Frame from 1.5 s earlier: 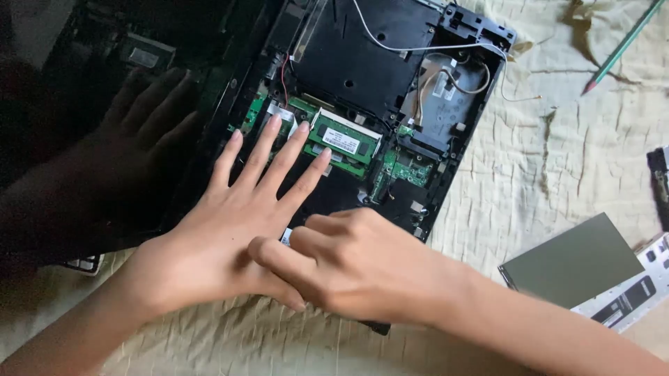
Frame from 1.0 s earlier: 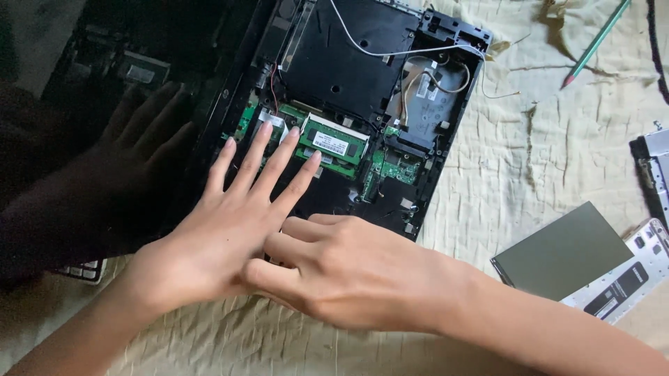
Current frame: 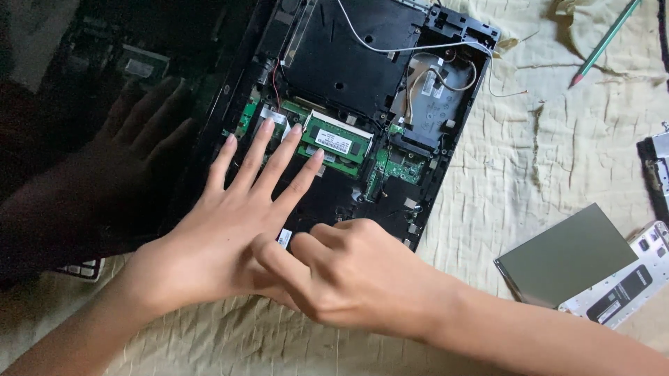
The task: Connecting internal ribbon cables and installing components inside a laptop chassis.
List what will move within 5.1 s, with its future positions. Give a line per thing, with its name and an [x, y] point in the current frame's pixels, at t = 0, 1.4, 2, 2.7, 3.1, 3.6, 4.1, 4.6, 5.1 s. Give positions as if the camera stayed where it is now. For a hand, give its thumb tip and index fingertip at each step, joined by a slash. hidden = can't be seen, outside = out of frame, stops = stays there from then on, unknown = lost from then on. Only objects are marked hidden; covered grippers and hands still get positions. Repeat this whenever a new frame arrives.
left hand: [308, 286]/[320, 154] [308, 312]/[319, 153] [307, 311]/[320, 154] [307, 309]/[319, 156] [304, 292]/[317, 155] [298, 273]/[318, 156] [285, 250]/[303, 247] [291, 262]/[299, 274] [294, 281]/[287, 270]
right hand: [259, 279]/[268, 249] [288, 273]/[300, 269] [298, 269]/[302, 263] [289, 284]/[297, 268] [257, 293]/[302, 280] [276, 293]/[302, 286] [292, 262]/[295, 276] [313, 291]/[288, 264] [284, 256]/[324, 273]

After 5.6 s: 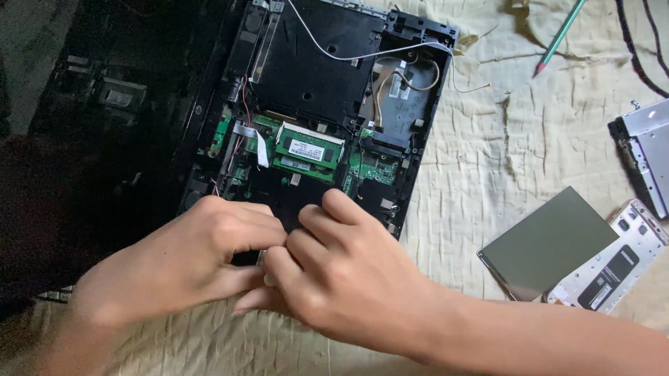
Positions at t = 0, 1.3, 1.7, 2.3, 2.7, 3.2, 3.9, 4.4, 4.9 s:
left hand: [285, 279]/[249, 275] [253, 294]/[272, 275] [275, 282]/[262, 288] [263, 284]/[268, 270] [274, 281]/[306, 266] [254, 280]/[264, 269] [264, 282]/[270, 283] [289, 293]/[274, 277] [275, 283]/[292, 280]
right hand: [232, 299]/[305, 278] [236, 289]/[295, 294] [252, 310]/[289, 308] [245, 272]/[279, 268] [266, 291]/[286, 288] [256, 274]/[281, 276] [262, 281]/[292, 298] [266, 263]/[299, 279] [267, 302]/[294, 303]

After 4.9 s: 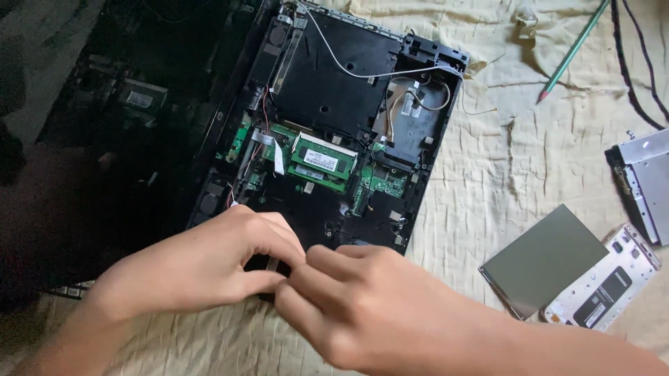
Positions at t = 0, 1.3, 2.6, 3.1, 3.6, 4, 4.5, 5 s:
left hand: [284, 288]/[300, 285] [269, 280]/[295, 280] [267, 278]/[286, 287] [311, 290]/[311, 262] [298, 290]/[307, 290] [313, 291]/[330, 289] [303, 287]/[332, 278] [324, 291]/[310, 292]
right hand: [283, 306]/[308, 308] [287, 278]/[309, 295] [270, 309]/[300, 324] [288, 293]/[286, 284] [306, 297]/[319, 301] [304, 300]/[326, 303] [301, 300]/[334, 306] [291, 294]/[340, 302]

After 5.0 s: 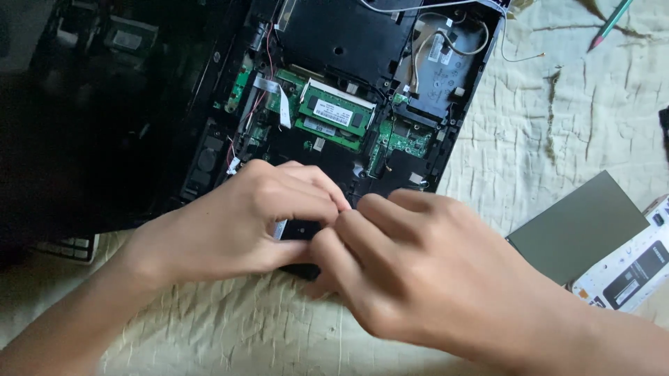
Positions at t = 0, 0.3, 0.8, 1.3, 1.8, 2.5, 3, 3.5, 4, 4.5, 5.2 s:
left hand: [339, 253]/[323, 253] [319, 247]/[333, 255] [339, 250]/[358, 233] [332, 256]/[335, 236] [331, 226]/[327, 235] [334, 244]/[331, 233] [339, 234]/[327, 246] [335, 241]/[330, 233] [344, 238]/[324, 248] [331, 233]/[325, 245] [344, 247]/[339, 235]
right hand: [303, 254]/[359, 265] [312, 283]/[350, 281] [302, 250]/[363, 261] [299, 263]/[359, 269] [305, 266]/[320, 241] [313, 249]/[357, 251] [315, 261]/[343, 259] [312, 252]/[372, 275] [293, 275]/[357, 256] [325, 256]/[370, 265] [331, 239]/[364, 258]

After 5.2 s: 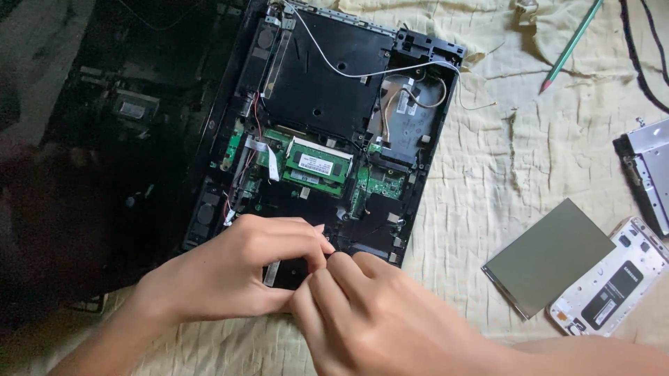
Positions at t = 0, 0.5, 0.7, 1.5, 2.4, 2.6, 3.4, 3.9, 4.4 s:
small screwdriver with a whitish handle: hidden hidden hidden hidden hidden hidden hidden [308, 230] [328, 237]
left hand: [322, 294]/[316, 285] [322, 292]/[308, 294] [319, 282]/[287, 294] [311, 294]/[315, 292] [313, 290]/[338, 276] [300, 288]/[343, 271] [301, 235]/[291, 216] [319, 239]/[316, 220] [331, 249]/[332, 230]
right hand: [304, 294]/[337, 306] [278, 313]/[340, 311] [280, 319]/[327, 325] [302, 301]/[333, 322] [306, 309]/[341, 329] [311, 300]/[335, 323] [267, 250]/[292, 246] [290, 250]/[308, 236] [320, 256]/[325, 242]

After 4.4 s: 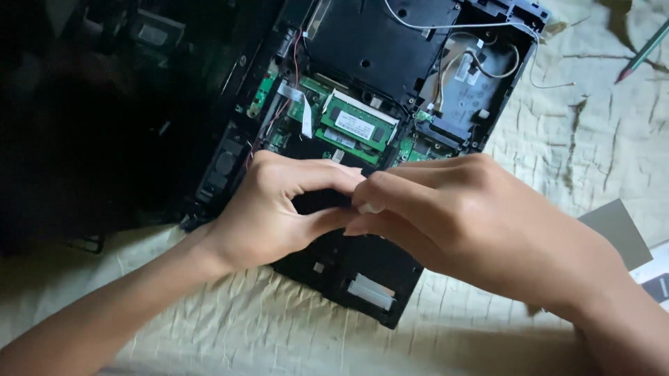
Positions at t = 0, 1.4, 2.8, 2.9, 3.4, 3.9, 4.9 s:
left hand: [369, 222]/[373, 201] [361, 213]/[374, 214] [362, 214]/[362, 219] [363, 210]/[374, 216] [348, 204]/[359, 226] [364, 229]/[376, 217] [367, 209]/[361, 212]
right hand: [358, 228]/[368, 213] [364, 230]/[402, 249] [339, 230]/[394, 236] [341, 219]/[390, 217] [345, 257]/[394, 263] [349, 256]/[402, 273] [339, 219]/[393, 230]

